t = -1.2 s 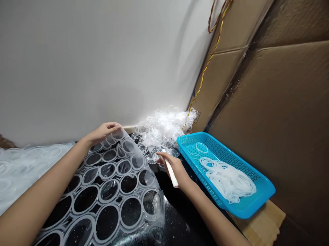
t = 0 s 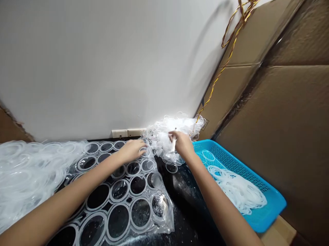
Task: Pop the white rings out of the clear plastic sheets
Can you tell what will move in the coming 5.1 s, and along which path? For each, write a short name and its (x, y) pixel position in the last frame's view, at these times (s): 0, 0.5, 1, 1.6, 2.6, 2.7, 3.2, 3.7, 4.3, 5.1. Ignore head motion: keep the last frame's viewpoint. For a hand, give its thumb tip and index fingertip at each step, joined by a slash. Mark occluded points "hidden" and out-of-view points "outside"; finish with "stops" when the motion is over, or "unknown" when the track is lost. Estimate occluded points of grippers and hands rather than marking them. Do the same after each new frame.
white-handled craft knife: (174, 143) (161, 173) (166, 167) (160, 161) (174, 150) (174, 151) (146, 161) (146, 162) (156, 160) (132, 159)
left hand: (147, 151)/(149, 147) (145, 184)/(149, 176) (147, 188)/(151, 178) (147, 188)/(149, 178) (147, 189)/(149, 176) (146, 188)/(149, 176) (132, 192)/(132, 178) (132, 192)/(131, 177) (129, 188)/(132, 177) (122, 201)/(122, 183)
right hand: (168, 137)/(168, 134) (153, 166)/(154, 166) (162, 156)/(160, 154) (149, 163)/(145, 169) (167, 148)/(165, 146) (166, 146)/(166, 145) (134, 162)/(131, 170) (134, 164)/(130, 170) (145, 156)/(143, 152) (119, 162)/(116, 172)

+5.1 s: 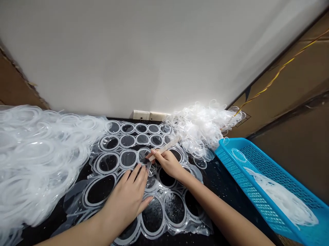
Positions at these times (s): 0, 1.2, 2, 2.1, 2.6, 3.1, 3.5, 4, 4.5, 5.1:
white-handled craft knife: (163, 149) (163, 157) (165, 160) (177, 145) (186, 134) (166, 132) (177, 138) (188, 131) (144, 150) (145, 156)
left hand: (153, 194)/(149, 172) (153, 193)/(148, 173) (153, 194)/(148, 171) (153, 194)/(149, 171) (141, 193)/(139, 171) (133, 193)/(133, 170) (132, 194)/(129, 169) (133, 194)/(132, 175) stops
right hand: (150, 150)/(144, 160) (149, 158)/(144, 163) (152, 152)/(148, 147) (164, 139)/(159, 135) (168, 133)/(164, 136) (157, 130)/(151, 135) (172, 135)/(168, 134) (170, 131)/(166, 136) (129, 155)/(126, 163) (128, 161)/(125, 167)

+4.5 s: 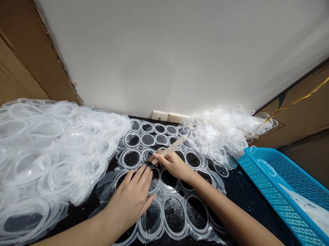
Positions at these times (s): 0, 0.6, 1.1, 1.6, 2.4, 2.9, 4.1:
white-handled craft knife: (168, 150) (169, 157) (160, 185) (200, 126) (148, 150) (166, 144) (144, 149)
left hand: (157, 190)/(154, 173) (155, 191)/(153, 173) (153, 190)/(152, 174) (156, 195)/(155, 174) (139, 197)/(134, 174) (140, 198)/(135, 173) (138, 160)/(132, 149)
right hand: (154, 154)/(149, 161) (154, 160)/(149, 165) (148, 167)/(144, 159) (193, 127)/(192, 129) (133, 155)/(129, 163) (153, 138)/(148, 133) (132, 144)/(128, 144)

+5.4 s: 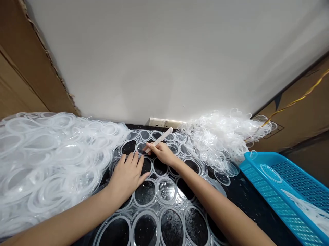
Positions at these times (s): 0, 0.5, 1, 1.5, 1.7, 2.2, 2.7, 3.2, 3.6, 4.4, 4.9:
white-handled craft knife: (158, 141) (145, 160) (156, 146) (181, 126) (193, 121) (184, 120) (174, 141) (176, 143) (175, 143) (171, 158) (161, 144)
left hand: (147, 170)/(142, 156) (143, 167)/(143, 159) (142, 168)/(143, 158) (141, 169)/(144, 159) (141, 169)/(144, 160) (141, 170)/(142, 161) (161, 169)/(160, 156) (160, 171)/(158, 156) (160, 171)/(158, 157) (159, 168)/(156, 158) (156, 168)/(157, 161)
right hand: (146, 143)/(142, 151) (139, 154)/(137, 150) (149, 141)/(146, 137) (176, 123)/(172, 123) (185, 119)/(180, 122) (171, 124)/(167, 129) (164, 142)/(160, 147) (165, 146)/(160, 151) (165, 147)/(160, 151) (160, 157)/(154, 155) (156, 143)/(152, 141)

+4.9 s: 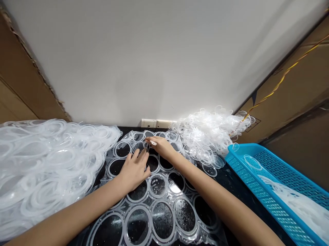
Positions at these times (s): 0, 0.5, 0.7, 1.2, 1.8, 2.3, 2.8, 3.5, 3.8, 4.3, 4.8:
white-handled craft knife: (153, 143) (180, 138) (184, 138) (184, 139) (231, 118) outside (179, 138) (171, 149) (167, 158) (218, 124) (188, 136)
left hand: (148, 165)/(149, 159) (156, 164)/(154, 153) (167, 162)/(165, 153) (160, 151)/(160, 153) (158, 150)/(158, 152) (205, 126)/(204, 121) (167, 165)/(163, 157) (167, 167)/(162, 156) (165, 166)/(162, 155) (164, 168)/(161, 156) (180, 165)/(176, 154)
right hand: (148, 142)/(144, 141) (169, 139)/(162, 142) (172, 140)/(165, 143) (174, 139)/(167, 142) (213, 115)/(196, 118) outside (169, 141)/(164, 146) (164, 150)/(160, 153) (163, 152)/(158, 148) (206, 123)/(202, 123) (178, 139)/(174, 145)

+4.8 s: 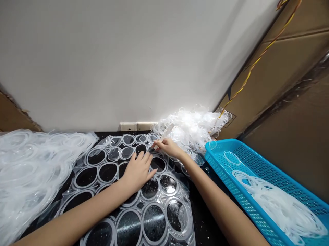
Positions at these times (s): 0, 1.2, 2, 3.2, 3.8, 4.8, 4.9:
white-handled craft knife: (163, 136) hidden (178, 124) hidden (175, 131) (161, 142) (160, 143)
white plastic ring: hidden hidden hidden (140, 150) (158, 135) (147, 151) (147, 151)
left hand: (156, 167)/(153, 156) (151, 166)/(152, 157) (155, 178)/(150, 183) (142, 151)/(142, 144) (161, 131)/(159, 125) (147, 170)/(148, 160) (147, 170)/(147, 160)

